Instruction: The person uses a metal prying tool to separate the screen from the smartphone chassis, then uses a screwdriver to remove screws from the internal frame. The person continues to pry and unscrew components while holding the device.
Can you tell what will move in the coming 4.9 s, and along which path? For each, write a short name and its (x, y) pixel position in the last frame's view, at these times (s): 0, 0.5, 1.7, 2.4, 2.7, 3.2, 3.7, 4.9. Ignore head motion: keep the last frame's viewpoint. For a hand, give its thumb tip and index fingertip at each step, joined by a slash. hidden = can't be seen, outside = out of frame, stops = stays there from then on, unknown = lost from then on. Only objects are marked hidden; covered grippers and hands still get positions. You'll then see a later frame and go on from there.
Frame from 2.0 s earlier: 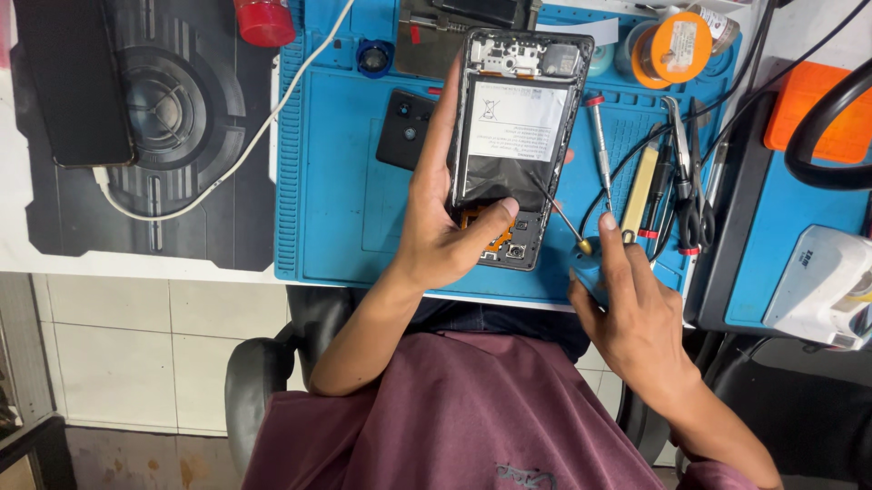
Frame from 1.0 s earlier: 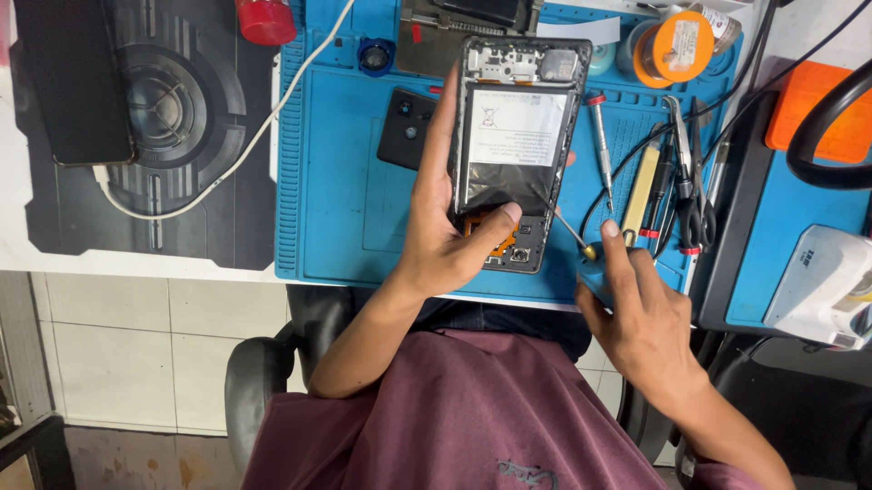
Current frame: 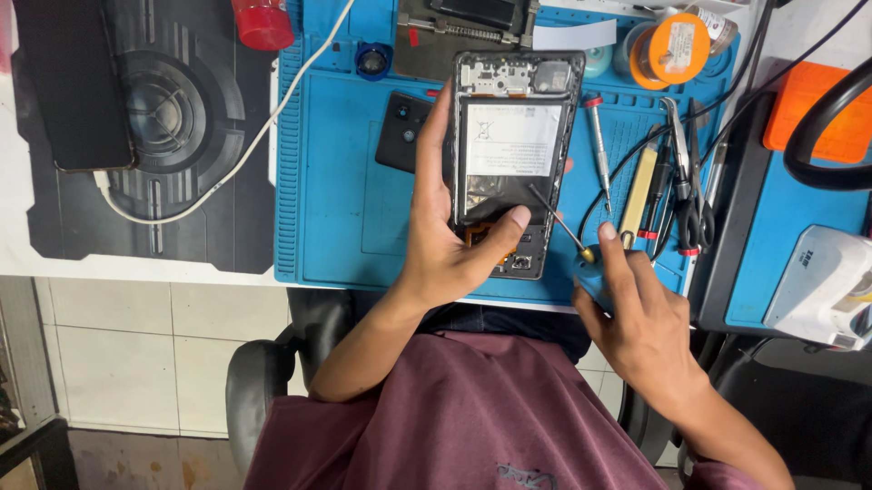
opened smartphone chassis with exposed battery: (511, 161) (498, 172) (492, 194) (504, 194) (485, 183) (496, 191) (498, 188) (512, 201)
blue rotary tool with thin metal shaft: (591, 274) (588, 276) (610, 264) (594, 274) (592, 288) (589, 273) (591, 277) (602, 259)
left hand: (522, 209)/(465, 103) (545, 209)/(505, 126) (532, 230)/(501, 136) (543, 232)/(503, 152) (539, 219)/(488, 143) (545, 225)/(496, 151) (546, 220)/(502, 144) (550, 231)/(516, 159)
right hand: (580, 284)/(615, 225) (574, 287)/(613, 223) (592, 276)/(631, 216) (581, 284)/(612, 226) (576, 293)/(612, 236) (579, 279)/(612, 220) (581, 283)/(611, 224) (593, 267)/(618, 209)

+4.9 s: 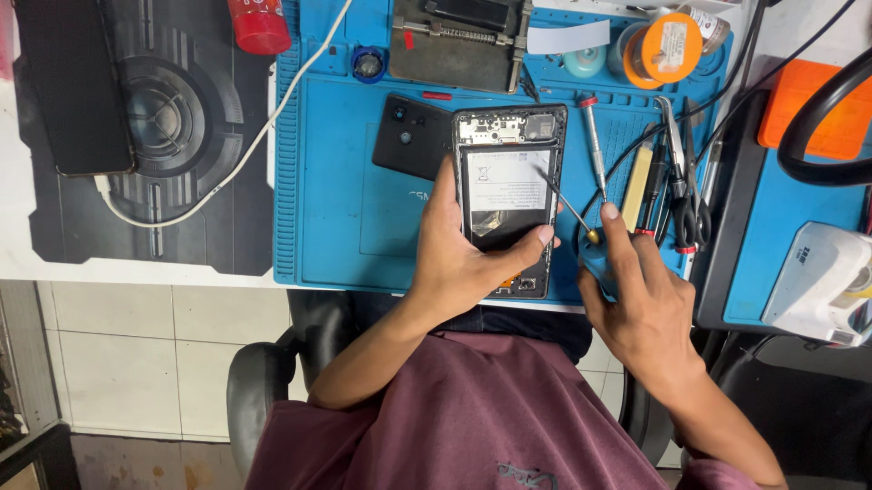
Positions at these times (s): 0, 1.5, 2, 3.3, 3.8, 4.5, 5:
opened smartphone chassis with exposed battery: (507, 200) (495, 191) (486, 187) (491, 195) (502, 211) (498, 222) (502, 224)
blue rotary tool with thin metal shaft: (598, 257) (589, 282) (583, 284) (586, 284) (600, 265) (598, 263) (587, 276)
left hand: (545, 230)/(511, 158) (532, 217)/(498, 139) (521, 212)/(480, 146) (525, 215)/(492, 153) (537, 229)/(513, 160) (544, 223)/(523, 180) (543, 218)/(536, 176)
right hand: (589, 265)/(614, 207) (583, 296)/(603, 232) (576, 299)/(597, 235) (580, 298)/(597, 237) (594, 280)/(608, 217) (591, 275)/(605, 214) (579, 282)/(602, 223)

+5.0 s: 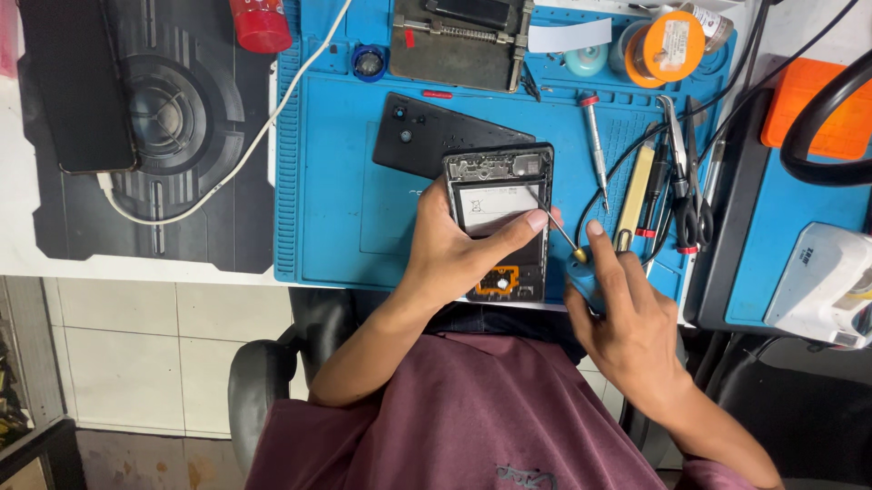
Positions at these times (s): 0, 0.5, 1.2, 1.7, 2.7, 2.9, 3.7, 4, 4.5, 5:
opened smartphone chassis with exposed battery: (500, 222) (500, 228) (502, 233) (502, 235) (492, 228) (490, 228) (489, 233) (484, 226) (468, 245) (462, 250)
blue rotary tool with thin metal shaft: (586, 275) (584, 269) (587, 264) (580, 279) (574, 304) (574, 305) (575, 293) (601, 296) (650, 291) (632, 290)
left hand: (541, 216)/(534, 174) (540, 219)/(535, 191) (542, 219)/(541, 197) (543, 220)/(540, 198) (528, 220)/(527, 202) (526, 218)/(525, 200) (528, 223)/(529, 204) (523, 224)/(511, 180) (482, 283)/(518, 214) (484, 290)/(508, 213)
right hand: (579, 281)/(601, 222) (574, 278)/(602, 216) (577, 272)/(605, 210) (568, 288)/(598, 226) (552, 315)/(600, 254) (552, 315)/(599, 251) (554, 306)/(599, 243) (568, 302)/(620, 240) (620, 300)/(662, 240) (617, 311)/(633, 249)

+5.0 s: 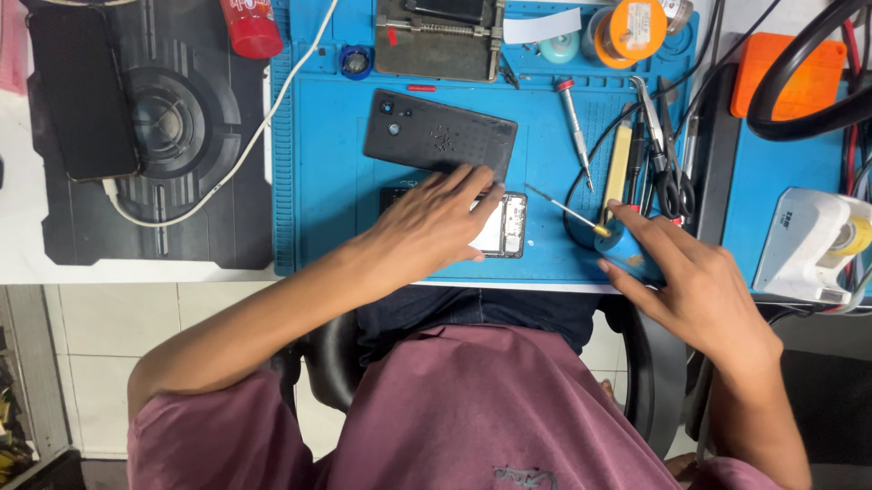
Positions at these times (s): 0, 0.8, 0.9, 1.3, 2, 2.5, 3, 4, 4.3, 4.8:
blue rotary tool with thin metal shaft: (621, 248) (613, 330) (616, 337) (644, 349) (672, 340) (660, 354) (676, 357) (705, 300) (701, 288) (638, 279)
left hand: (480, 262)/(498, 185) (494, 320)/(486, 304) (499, 317)/(481, 308) (506, 316)/(477, 305) (542, 286)/(515, 284) (531, 294)/(497, 291) (520, 289)/(496, 284) (505, 70)/(526, 67) (494, 94)/(518, 69) (457, 251)/(473, 173)
right hand: (609, 270)/(618, 207) (640, 363)/(615, 280) (646, 367)/(621, 288) (663, 383)/(642, 300) (688, 370)/(671, 288) (669, 390)/(651, 298) (677, 392)/(649, 298) (694, 332)/(688, 245) (683, 321)/(686, 239) (625, 306)/(627, 239)

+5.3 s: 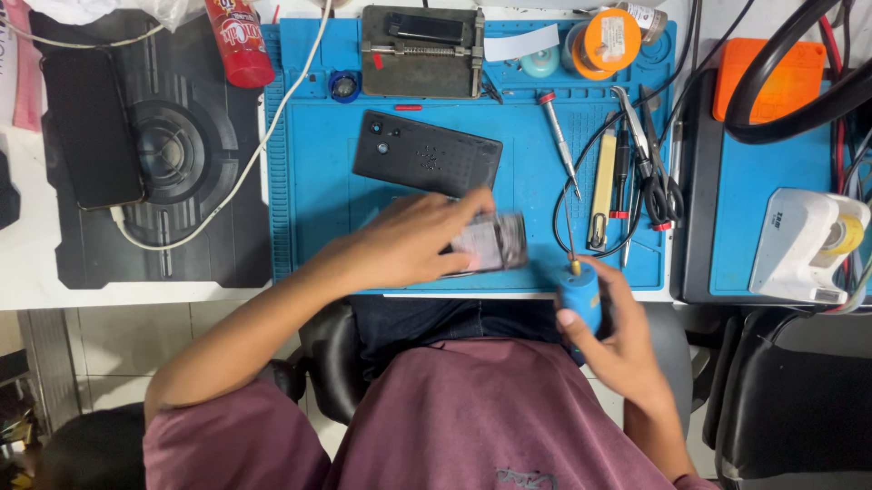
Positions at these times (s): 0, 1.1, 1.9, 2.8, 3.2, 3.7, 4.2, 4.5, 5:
opened smartphone chassis with exposed battery: (461, 246) (448, 249) (446, 240) (420, 254) (416, 259) (428, 245) (430, 250) (431, 252) (430, 261)
blue rotary tool with thin metal shaft: (579, 297) (555, 274) (576, 264) (589, 260) (582, 261) (586, 270) (584, 266) (581, 262) (605, 249)
left hand: (470, 265)/(476, 214) (466, 232)/(435, 159) (466, 228)/(453, 151) (444, 259)/(467, 183) (443, 264)/(473, 189) (453, 246)/(466, 170) (454, 253)/(468, 178) (457, 256)/(471, 183) (454, 266)/(468, 188)
right hand: (561, 313)/(577, 260) (540, 291)/(569, 225) (567, 283)/(583, 218) (588, 288)/(581, 225) (584, 293)/(576, 226) (580, 293)/(587, 227) (576, 291)/(583, 224) (574, 287)/(578, 218) (592, 267)/(608, 203)

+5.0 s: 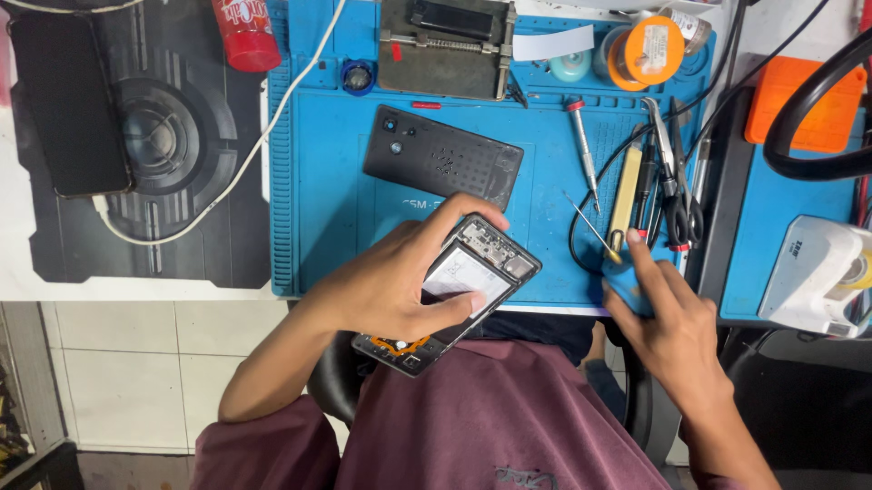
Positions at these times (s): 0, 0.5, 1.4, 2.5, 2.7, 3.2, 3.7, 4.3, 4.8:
opened smartphone chassis with exposed battery: (450, 293) (456, 286) (460, 297) (461, 265) (459, 262) stops
blue rotary tool with thin metal shaft: (623, 278) (603, 302) (594, 295) (655, 292) (660, 293) (636, 286) (637, 325) (819, 320) (789, 360)
left hand: (476, 301)/(497, 222) (485, 291)/(498, 216) (487, 303)/(512, 231) (475, 287)/(511, 234) (475, 282)/(498, 223) (497, 265)/(505, 204) (505, 320)/(501, 296) (421, 206)/(418, 214) (509, 115)/(505, 111)
right hand: (605, 293)/(631, 233) (591, 317)/(607, 261) (588, 314)/(595, 255) (626, 311)/(651, 241) (636, 312)/(656, 246) (620, 313)/(621, 245) (640, 361)/(613, 293) (773, 333)/(791, 268) (754, 369)/(802, 310)

